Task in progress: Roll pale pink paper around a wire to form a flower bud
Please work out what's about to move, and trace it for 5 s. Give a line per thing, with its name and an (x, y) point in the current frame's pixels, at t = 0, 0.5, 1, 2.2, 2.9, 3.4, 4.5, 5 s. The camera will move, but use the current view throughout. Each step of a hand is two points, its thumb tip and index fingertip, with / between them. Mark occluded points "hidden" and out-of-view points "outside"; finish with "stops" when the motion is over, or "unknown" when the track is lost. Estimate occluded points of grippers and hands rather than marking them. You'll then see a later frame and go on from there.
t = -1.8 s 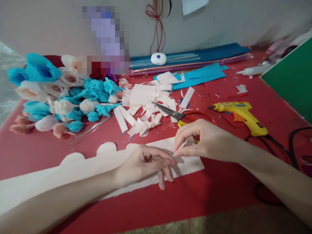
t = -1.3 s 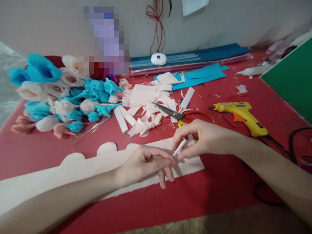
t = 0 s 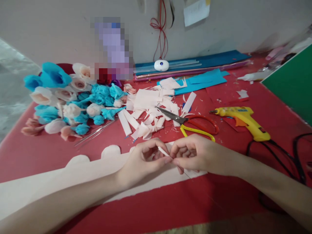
pale pink paper bud on wire: (165, 153) (168, 150) (168, 150) (168, 149) (167, 148) (167, 149) (170, 145) (167, 149)
left hand: (172, 158)/(166, 157) (170, 154)/(169, 157) (169, 153)/(167, 158) (167, 152)/(164, 156) (168, 151)/(166, 155) (168, 152)/(167, 156) (167, 149)/(164, 152) (167, 149)/(168, 153)
right hand: (174, 163)/(173, 165) (173, 160)/(172, 162) (171, 160)/(173, 162) (171, 156)/(175, 161) (169, 155)/(173, 161) (171, 157)/(175, 163) (172, 152)/(174, 156) (170, 156)/(171, 161)

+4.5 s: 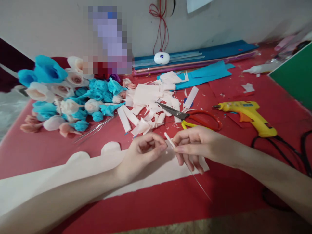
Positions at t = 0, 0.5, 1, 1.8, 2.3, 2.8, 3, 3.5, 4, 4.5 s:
right hand: (173, 148)/(175, 152) (170, 153)/(172, 158) (168, 150)/(172, 156) (170, 151)/(173, 155) (169, 150)/(173, 156) (170, 151)/(174, 158) (170, 152)/(174, 158) (170, 152)/(176, 158) (171, 151)/(176, 158) (168, 151)/(174, 156)

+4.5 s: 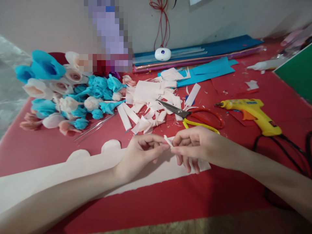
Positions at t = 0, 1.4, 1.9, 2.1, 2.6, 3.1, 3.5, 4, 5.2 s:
pale pink paper bud on wire: (169, 142) (168, 143) (182, 120) (184, 119) (181, 127) (177, 138) (178, 133) (169, 153) (167, 144)
left hand: (170, 145)/(171, 148) (169, 146)/(163, 152) (167, 141)/(168, 143) (164, 135)/(169, 136) (162, 130)/(164, 127) (161, 134)/(167, 130) (154, 130)/(161, 128) (130, 141)/(128, 147) (124, 133)/(123, 143)
right hand: (169, 150)/(175, 155) (174, 150)/(177, 155) (180, 126)/(183, 132) (182, 125)/(185, 133) (181, 137)/(182, 144) (180, 150)/(179, 150) (180, 144)/(180, 145) (169, 158)/(175, 161) (170, 150)/(172, 154)

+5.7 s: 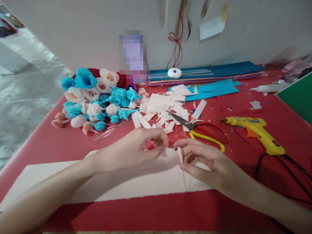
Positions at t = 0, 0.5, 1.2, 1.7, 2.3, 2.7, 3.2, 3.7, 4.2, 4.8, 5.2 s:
pale pink paper bud on wire: (180, 156) (192, 152) (181, 159) (180, 160) (184, 156) (183, 162) (182, 162) (181, 162) (181, 157) (183, 157) (183, 156)
pale pink paper petal: (169, 155) (180, 153) (178, 157) (176, 158) (181, 157) (180, 161) (181, 161) (182, 160) (181, 156) stops
long pale pink paper sheet: (112, 180) (108, 165) stops
left hand: (160, 147)/(167, 150) (180, 159)/(186, 144) (178, 155)/(189, 166) (181, 164)/(187, 171) (181, 169)/(192, 166) (184, 168)/(188, 172) (175, 157)/(185, 142) (184, 170)/(186, 169) (182, 164)/(184, 167) (182, 163)/(189, 170) (181, 162)/(191, 170)
right hand: (180, 164)/(182, 166) (186, 161)/(187, 167) (183, 167)/(176, 170) (183, 170)/(177, 173) (186, 166)/(184, 173) (183, 172)/(182, 180) (182, 173)/(183, 182) (182, 172)/(183, 183) (180, 169)/(178, 176) (180, 170)/(178, 176) (183, 169)/(180, 178)

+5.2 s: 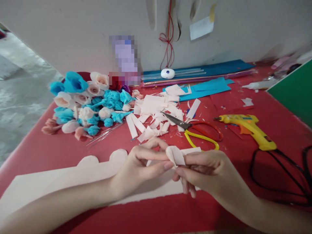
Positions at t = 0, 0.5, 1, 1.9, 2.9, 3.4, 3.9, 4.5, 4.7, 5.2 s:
pale pink paper bud on wire: (175, 158) (176, 163) (175, 171) (175, 185) (180, 176) (182, 186) (183, 190) (181, 187) (181, 185) (179, 177)
pale pink paper petal: (175, 157) (175, 161) (173, 169) (171, 184) (178, 174) (180, 186) (181, 189) (179, 186) (179, 185) (178, 176)
left hand: (174, 163)/(183, 172) (176, 171)/(179, 172) (178, 178)/(178, 179) (178, 187)/(180, 185) (176, 179)/(181, 180) (172, 191)/(180, 190) (174, 194)/(178, 193) (171, 190)/(177, 190) (173, 190)/(178, 189) (176, 180)/(183, 182)
right hand: (175, 171)/(173, 180) (180, 174)/(184, 190) (180, 180)/(186, 191) (182, 196)/(182, 204) (188, 187)/(186, 186) (192, 194)/(186, 200) (189, 195)/(191, 203) (189, 191)/(181, 192) (188, 188)/(182, 196) (251, 125)/(246, 116)

